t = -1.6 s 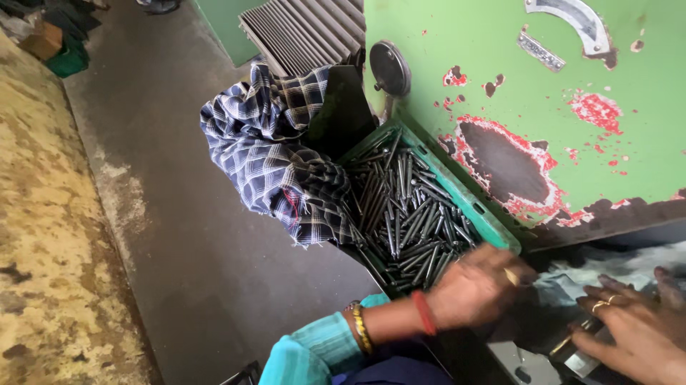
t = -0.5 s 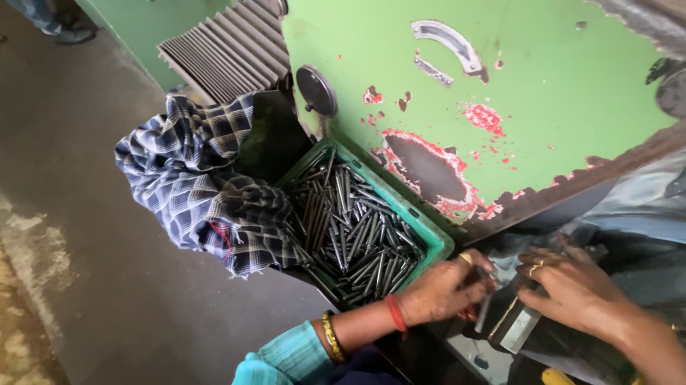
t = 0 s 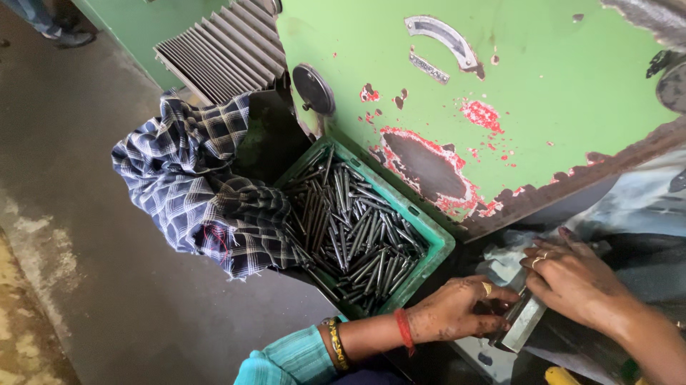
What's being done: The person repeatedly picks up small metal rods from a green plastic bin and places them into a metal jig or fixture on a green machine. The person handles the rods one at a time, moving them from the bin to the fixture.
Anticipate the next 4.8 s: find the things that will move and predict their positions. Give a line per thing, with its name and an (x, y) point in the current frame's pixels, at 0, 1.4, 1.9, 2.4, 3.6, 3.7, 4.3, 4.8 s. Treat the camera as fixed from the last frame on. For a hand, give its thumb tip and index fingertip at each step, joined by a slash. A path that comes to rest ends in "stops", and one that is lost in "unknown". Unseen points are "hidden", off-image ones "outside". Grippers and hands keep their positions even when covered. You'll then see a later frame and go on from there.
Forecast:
small steel rod: hidden hidden (470, 286) (514, 311) hidden hidden hidden hidden
small steel rod: hidden hidden hidden hidden hidden hidden (388, 241) (458, 286)
left hand: (505, 332)/(513, 302) (377, 251)/(377, 238) (452, 302)/(465, 283) (499, 324)/(512, 301) (377, 232)/(381, 225) (379, 236)/(382, 225) (382, 241)/(382, 237) (442, 290)/(436, 281)
right hand: (529, 277)/(520, 255) (520, 303)/(524, 276) (523, 278)/(521, 265) (530, 274)/(515, 261) (518, 302)/(511, 283) (523, 300)/(522, 289) (525, 285)/(512, 276) (530, 276)/(511, 271)

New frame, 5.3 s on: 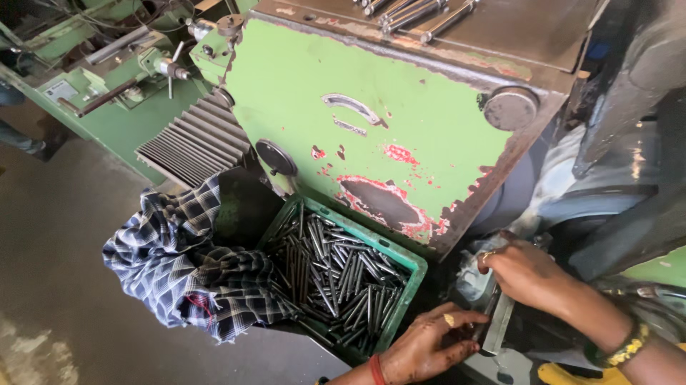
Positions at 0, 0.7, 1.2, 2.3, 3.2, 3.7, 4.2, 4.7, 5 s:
small steel rod: hidden hidden hidden hidden hidden hidden (457, 313) (487, 329) hidden
left hand: (476, 351)/(483, 322) (397, 298)/(403, 280) (367, 275)/(362, 265) (482, 321)/(484, 309) (343, 279)/(346, 269) (361, 280)/(354, 271) (446, 318)/(450, 304) (475, 361)/(479, 318) (481, 348)/(478, 300)
right hand: (499, 271)/(481, 268) (488, 330)/(490, 299) (493, 317)/(496, 288) (499, 283)/(491, 274) (487, 329)/(490, 297) (490, 309)/(491, 279) (494, 288)/(489, 276) (502, 275)/(490, 267) (493, 325)/(488, 290)

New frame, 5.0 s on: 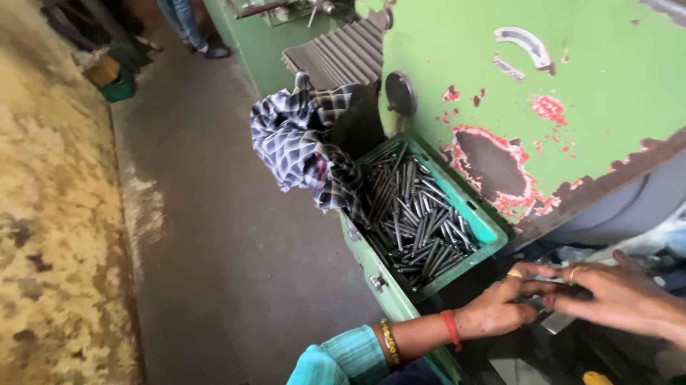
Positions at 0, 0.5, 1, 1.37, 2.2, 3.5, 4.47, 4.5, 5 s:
small steel rod: hidden hidden hidden hidden hidden (466, 232) (551, 306) (549, 306) hidden
left hand: (538, 313)/(551, 274) (408, 252)/(434, 240) (436, 246)/(437, 242) (491, 277)/(495, 269) (553, 357)/(572, 341) (455, 249)/(456, 245) (541, 308)/(552, 295) (540, 308)/(552, 294) (471, 253)/(478, 241)
right hand: (554, 304)/(558, 278) (553, 310)/(564, 289) (555, 308)/(568, 290) (561, 301)/(577, 291) (616, 374)/(634, 373) (610, 325)/(623, 302) (573, 287)/(565, 275) (573, 287)/(566, 275) (544, 327)/(556, 296)

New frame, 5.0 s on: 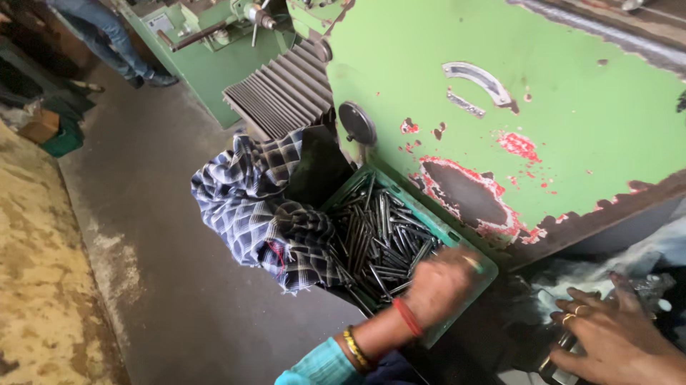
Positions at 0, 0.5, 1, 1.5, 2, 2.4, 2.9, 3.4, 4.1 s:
small steel rod: hidden hidden (526, 304) (568, 337) hidden hidden hidden hidden hidden
small steel rod: hidden hidden hidden hidden hidden hidden hidden (510, 282) (568, 336)
left hand: (466, 280)/(472, 265) (432, 257)/(428, 246) (515, 304)/(513, 294) (546, 360)/(553, 342) (529, 348)/(543, 303) (448, 263)/(455, 252) (420, 259)/(421, 255) (515, 301)/(515, 281) (536, 353)/(556, 331)
right hand: (559, 353)/(565, 311) (568, 334)/(575, 297) (576, 317)/(592, 306) (584, 303)/(572, 279) (569, 355)/(578, 324) (562, 339)/(570, 303) (569, 330)/(578, 300) (573, 310)/(573, 290) (589, 300)/(576, 285)

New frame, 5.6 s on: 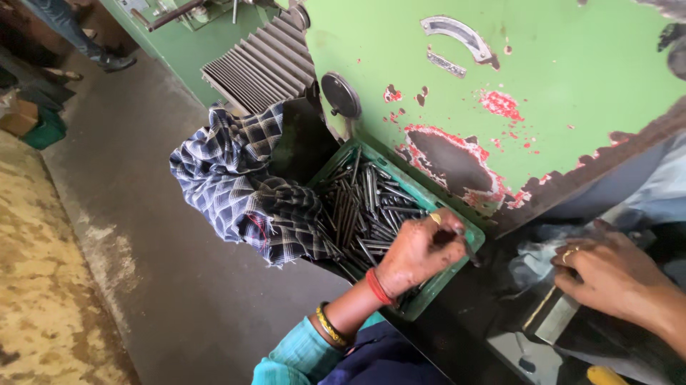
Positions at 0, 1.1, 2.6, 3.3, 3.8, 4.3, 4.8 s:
small steel rod: hidden hidden (543, 297) (549, 285) hidden hidden hidden
left hand: (461, 247)/(457, 229) (538, 334)/(546, 283) (527, 321)/(529, 302) (529, 316)/(541, 289) (531, 314)/(546, 258) (399, 254)/(397, 253) (436, 267)/(430, 253)
right hand: (559, 278)/(563, 264) (558, 309)/(574, 282) (570, 272)/(562, 254) (587, 256)/(559, 243) (570, 313)/(569, 280) (562, 294)/(563, 262) (569, 282)/(570, 260)

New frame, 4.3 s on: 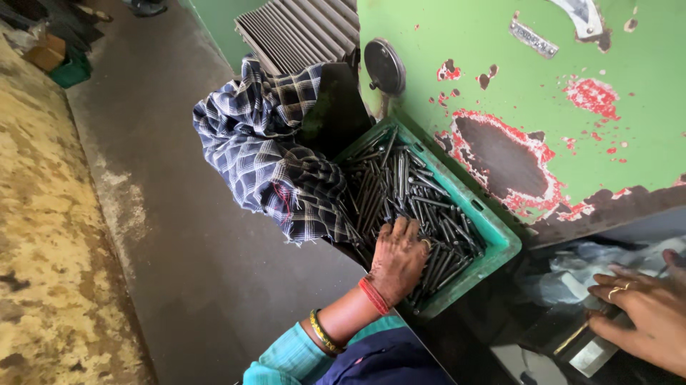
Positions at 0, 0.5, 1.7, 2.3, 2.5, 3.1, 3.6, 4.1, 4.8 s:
small steel rod: hidden hidden hidden hidden hidden (451, 257) (585, 310) hidden hidden
left hand: (422, 253)/(420, 252) (463, 274)/(459, 259) (549, 333)/(575, 300) (437, 264)/(435, 242) (434, 271)/(430, 247) (441, 268)/(449, 247) (565, 318)/(558, 308) (564, 334)/(581, 314) (438, 248)/(438, 249)
right hand: (591, 320)/(595, 287) (603, 310)/(605, 286) (582, 336)/(596, 300) (590, 310)/(598, 282) (596, 304)/(603, 280) (606, 297)/(610, 281) (617, 289)/(606, 272) (581, 331)/(586, 293) (593, 320)/(603, 289)

